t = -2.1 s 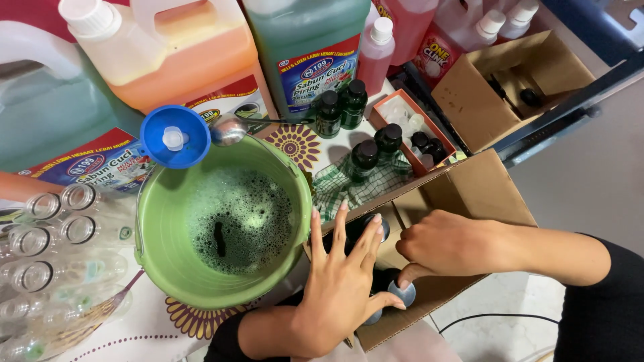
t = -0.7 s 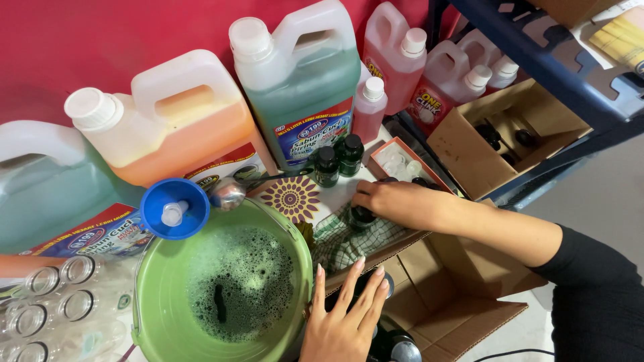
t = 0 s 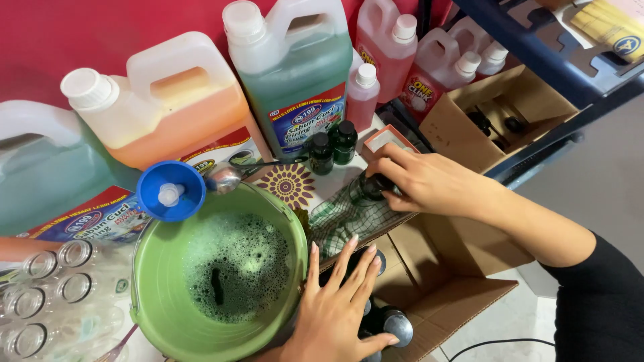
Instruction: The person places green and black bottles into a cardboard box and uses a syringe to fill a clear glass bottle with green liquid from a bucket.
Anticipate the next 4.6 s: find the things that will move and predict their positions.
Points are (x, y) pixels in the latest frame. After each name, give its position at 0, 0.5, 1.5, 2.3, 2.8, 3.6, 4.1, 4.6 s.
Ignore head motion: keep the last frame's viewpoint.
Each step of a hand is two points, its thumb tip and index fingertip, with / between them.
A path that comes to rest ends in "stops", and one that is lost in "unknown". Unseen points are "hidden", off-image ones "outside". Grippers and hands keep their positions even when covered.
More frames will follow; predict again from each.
green bottle with black cap: (368, 188) (419, 227) (385, 286) (389, 287) stops
green bottle with black cap: (377, 188) (377, 188) (377, 188) (377, 188) (377, 188) (376, 183) (379, 183) (395, 180)
left hand: (395, 339)/(379, 259) (400, 344)/(376, 264) (395, 322)/(373, 273) (404, 361)/(422, 328) outside/(422, 328) (404, 337)/(420, 321) (398, 341)/(421, 323) (399, 346)/(423, 327)
right hand: (386, 193)/(373, 176) (454, 236)/(430, 215) (392, 307)/(390, 274) (402, 310)/(400, 283) (409, 278)/(405, 265) (392, 177)/(368, 167) (392, 190)/(362, 148) (396, 189)/(414, 167)

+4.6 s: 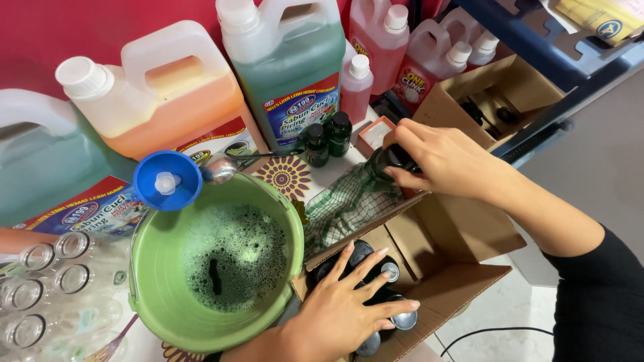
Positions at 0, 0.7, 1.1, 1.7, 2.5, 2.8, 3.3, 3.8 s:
green bottle with black cap: (387, 164) (407, 244) (385, 241) (382, 241) (381, 235) stops
green bottle with black cap: (338, 135) (338, 135) (338, 135) (338, 135) (338, 135) (338, 135) (336, 142) (344, 155)
left hand: (393, 323)/(416, 304) (396, 327)/(419, 307) (396, 327)/(418, 308) (396, 327)/(417, 306) (391, 311)/(411, 298) (378, 281)/(386, 270) (373, 275)/(384, 267) (387, 284)/(412, 277)
right hand: (387, 171)/(405, 149) (414, 263)/(413, 232) (392, 254)/(397, 235) (400, 244)/(387, 233) (362, 171)/(352, 150) (331, 143)/(317, 106) (315, 141)/(317, 119) (324, 155)/(324, 127)

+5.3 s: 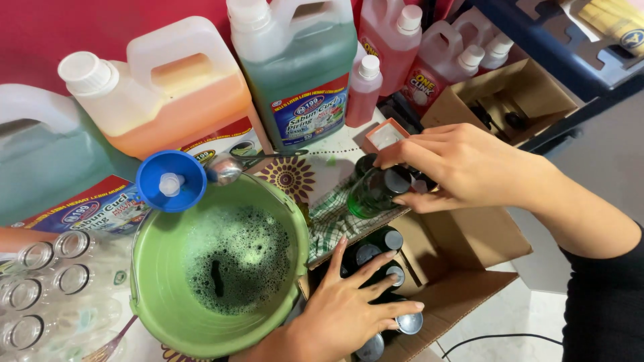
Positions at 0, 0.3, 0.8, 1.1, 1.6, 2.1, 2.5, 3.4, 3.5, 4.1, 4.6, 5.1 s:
green bottle with black cap: (377, 192) (414, 218) (439, 273) (425, 292) stops
green bottle with black cap: (364, 168) (364, 168) (364, 168) (364, 168) (364, 168) (364, 168) (366, 176) (366, 169) (369, 169) (446, 231) (437, 267) (432, 271)
right hand: (396, 202)/(387, 165) (448, 243)/(450, 203) (460, 289)/(472, 269) (446, 310)/(439, 282) (431, 299)/(425, 278) (391, 201)/(390, 197) (389, 168)/(358, 163) (380, 174)/(367, 144) (383, 169)/(375, 148) (471, 233)/(449, 201) (447, 273)/(432, 251) (424, 282)/(418, 253)

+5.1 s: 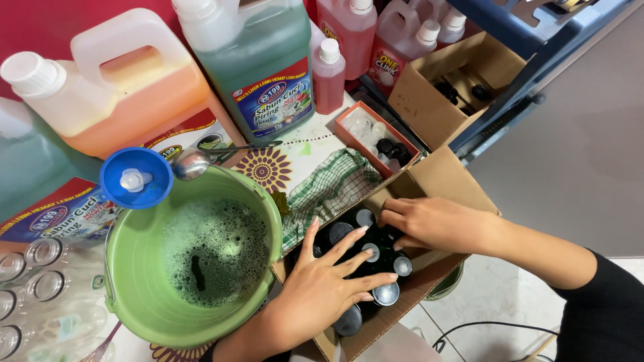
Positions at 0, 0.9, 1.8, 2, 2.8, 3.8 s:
green bottle with black cap: (392, 235) (375, 238) stops
open cardboard box: (387, 248) (382, 251) (394, 216) (397, 217) (385, 194) (382, 186)
left hand: (372, 296)/(392, 277) (320, 333)/(327, 340) (291, 274)/(313, 258) (353, 313)/(350, 280) (307, 216)/(323, 224) (388, 231)/(313, 199)
right hand: (393, 251)/(386, 225) (359, 187)/(368, 185) (391, 152)/(394, 153) (390, 154)/(394, 154) (425, 134)/(418, 140) (416, 164)/(413, 150)

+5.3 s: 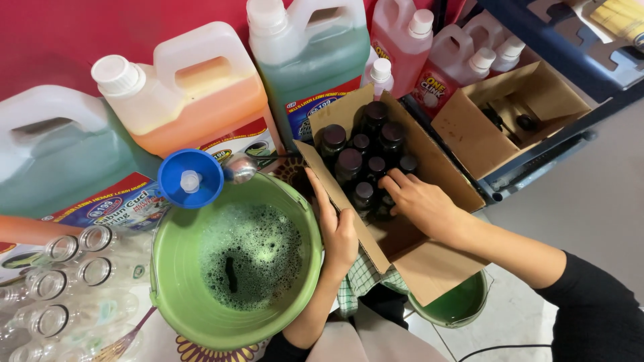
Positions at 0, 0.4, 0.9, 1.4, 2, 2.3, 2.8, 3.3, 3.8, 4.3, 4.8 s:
green bottle with black cap: (387, 204) (384, 208) (367, 228) (343, 258) hidden hidden hidden hidden hidden hidden hidden
open cardboard box: (394, 191) (394, 193) (391, 176) stops
clear glass bottle: hidden hidden hidden hidden outside outside outside outside (32, 340) (119, 268) (160, 262)
plastic syringe: (189, 181) (189, 181) (189, 181) (189, 181) (189, 181) (189, 181) (189, 181) (189, 181) (189, 181) (194, 177) (249, 191)
left hand: (344, 212)/(309, 169) (354, 209)/(317, 170) (339, 253)/(301, 206) (234, 315)/(194, 290) outside outside outside outside (48, 347)/(34, 312) (138, 285)/(90, 259) (183, 267)/(114, 236)
right hand: (392, 214)/(388, 186) (385, 214)/(389, 180) (370, 244)/(364, 215) (253, 343)/(240, 308) outside outside/(80, 357) outside outside (195, 227)/(163, 215) (197, 222)/(154, 194) (221, 197)/(212, 197)

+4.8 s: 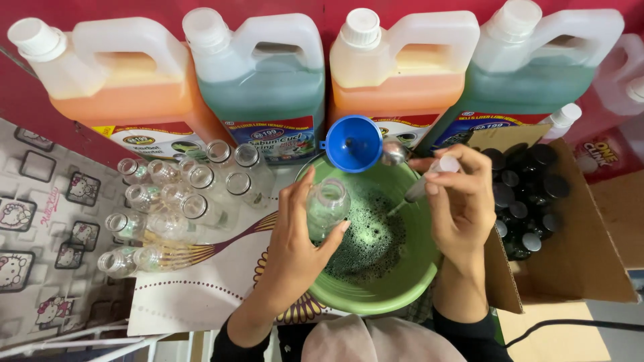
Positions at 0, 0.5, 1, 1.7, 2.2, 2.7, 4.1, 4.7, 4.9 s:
clear glass bottle: (326, 208) (344, 223) (344, 223) (350, 228) (353, 230) (355, 231) (351, 229) stops
plastic syringe: (427, 182) (404, 205) (391, 206) (382, 201) (385, 199) (391, 199) (423, 192) (456, 185) (458, 190)
left hand: (345, 223)/(311, 171) (359, 239)/(343, 203) (362, 235)/(345, 204) (366, 242)/(351, 206) (368, 245)/(355, 210) (368, 247)/(356, 208) (363, 244)/(354, 203) (358, 243)/(348, 201) (358, 242)/(349, 199)
right hand: (434, 181)/(432, 179) (405, 202)/(392, 176) (395, 206)/(397, 214) (391, 207)/(372, 201) (396, 212)/(371, 191) (389, 214)/(383, 179) (407, 202)/(459, 169) (455, 183)/(544, 161) (454, 184)/(542, 167)

